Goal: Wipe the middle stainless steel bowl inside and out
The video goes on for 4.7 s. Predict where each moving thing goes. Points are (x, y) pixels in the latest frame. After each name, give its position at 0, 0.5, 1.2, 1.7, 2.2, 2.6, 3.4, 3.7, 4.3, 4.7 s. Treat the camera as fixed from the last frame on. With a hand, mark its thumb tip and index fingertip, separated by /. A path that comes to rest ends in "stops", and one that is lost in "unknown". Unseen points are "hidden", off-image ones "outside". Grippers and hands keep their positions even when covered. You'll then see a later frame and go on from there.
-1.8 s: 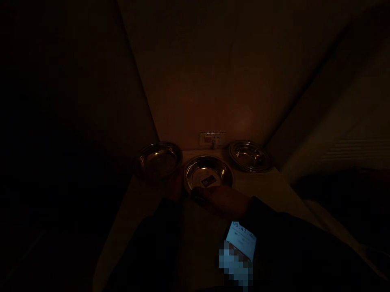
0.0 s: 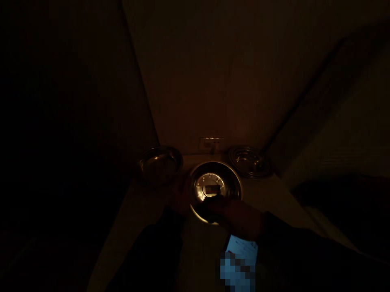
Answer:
dark wiping cloth: (210, 208) (214, 201) (191, 186) (188, 198) (191, 183) (203, 177) (221, 188) (213, 215) (218, 189) (199, 205)
left hand: (190, 175)/(193, 170) (189, 175)/(192, 170) (183, 176)/(188, 174) (178, 180)/(186, 176) unknown
right hand: (218, 215)/(203, 208) (223, 200)/(213, 195) (196, 188)/(189, 173) (189, 201)/(180, 185) (190, 192)/(182, 179) (206, 173)/(198, 163) (228, 182)/(215, 175) (222, 225)/(207, 206) (221, 185)/(216, 186) (203, 209)/(195, 203)

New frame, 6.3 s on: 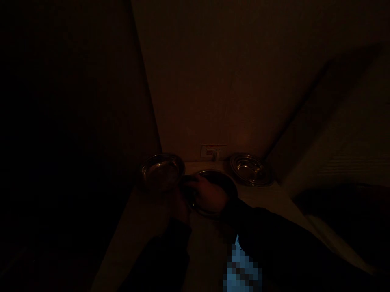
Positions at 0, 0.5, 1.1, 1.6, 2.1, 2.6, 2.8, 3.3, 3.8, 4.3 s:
dark wiping cloth: (190, 191) (209, 204) (211, 200) (217, 208) (214, 208) (214, 186) (208, 209) (198, 192) (210, 208) (228, 193)
left hand: (174, 183)/(185, 179) (188, 185)/(194, 184) (184, 185)/(191, 184) (184, 183)/(191, 183) (185, 184)/(188, 178) (186, 183)/(188, 178) (187, 184)/(191, 182) (184, 182)/(187, 178) (184, 183)/(186, 177) (180, 181)/(180, 175)
right hand: (198, 193)/(185, 184) (216, 202)/(200, 199) (218, 196)/(204, 193) (224, 209)/(210, 209) (219, 210)/(206, 211) (216, 191)/(209, 187) (214, 215)/(201, 207) (199, 197)/(189, 185) (215, 211)/(205, 204) (232, 206)/(221, 199)

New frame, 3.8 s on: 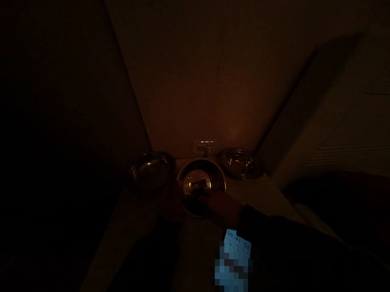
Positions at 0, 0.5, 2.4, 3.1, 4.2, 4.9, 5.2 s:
dark wiping cloth: (201, 204) (219, 188) (193, 202) (201, 203) (179, 215) (171, 244) (168, 255)
left hand: (173, 180)/(176, 174) (169, 179)/(171, 172) (177, 180)/(182, 179) (177, 180)/(182, 179) (165, 220)/(169, 204) (140, 237)/(147, 229) (152, 256)/(150, 230)
right hand: (205, 206)/(196, 201) (223, 201)/(213, 194) (199, 203)/(187, 197) (202, 203)/(190, 198) (186, 222)/(182, 193) (180, 245)/(177, 213) (182, 261)/(174, 224)

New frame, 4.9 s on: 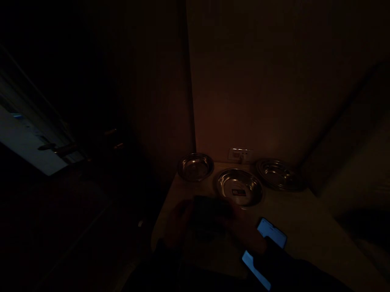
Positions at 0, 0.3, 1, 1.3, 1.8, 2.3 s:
dark wiping cloth: (210, 215) (206, 226) (204, 226) (201, 224) (203, 224) hidden
left hand: (192, 202)/(194, 202) (196, 221)/(194, 205) (190, 233)/(200, 214) (189, 231)/(197, 210) (202, 213)/(204, 207) (221, 182)/(221, 183)
right hand: (217, 217)/(215, 197) (216, 233)/(211, 206) (210, 238)/(204, 219) (207, 242)/(202, 216) (240, 213)/(230, 205) (263, 186)/(257, 187)

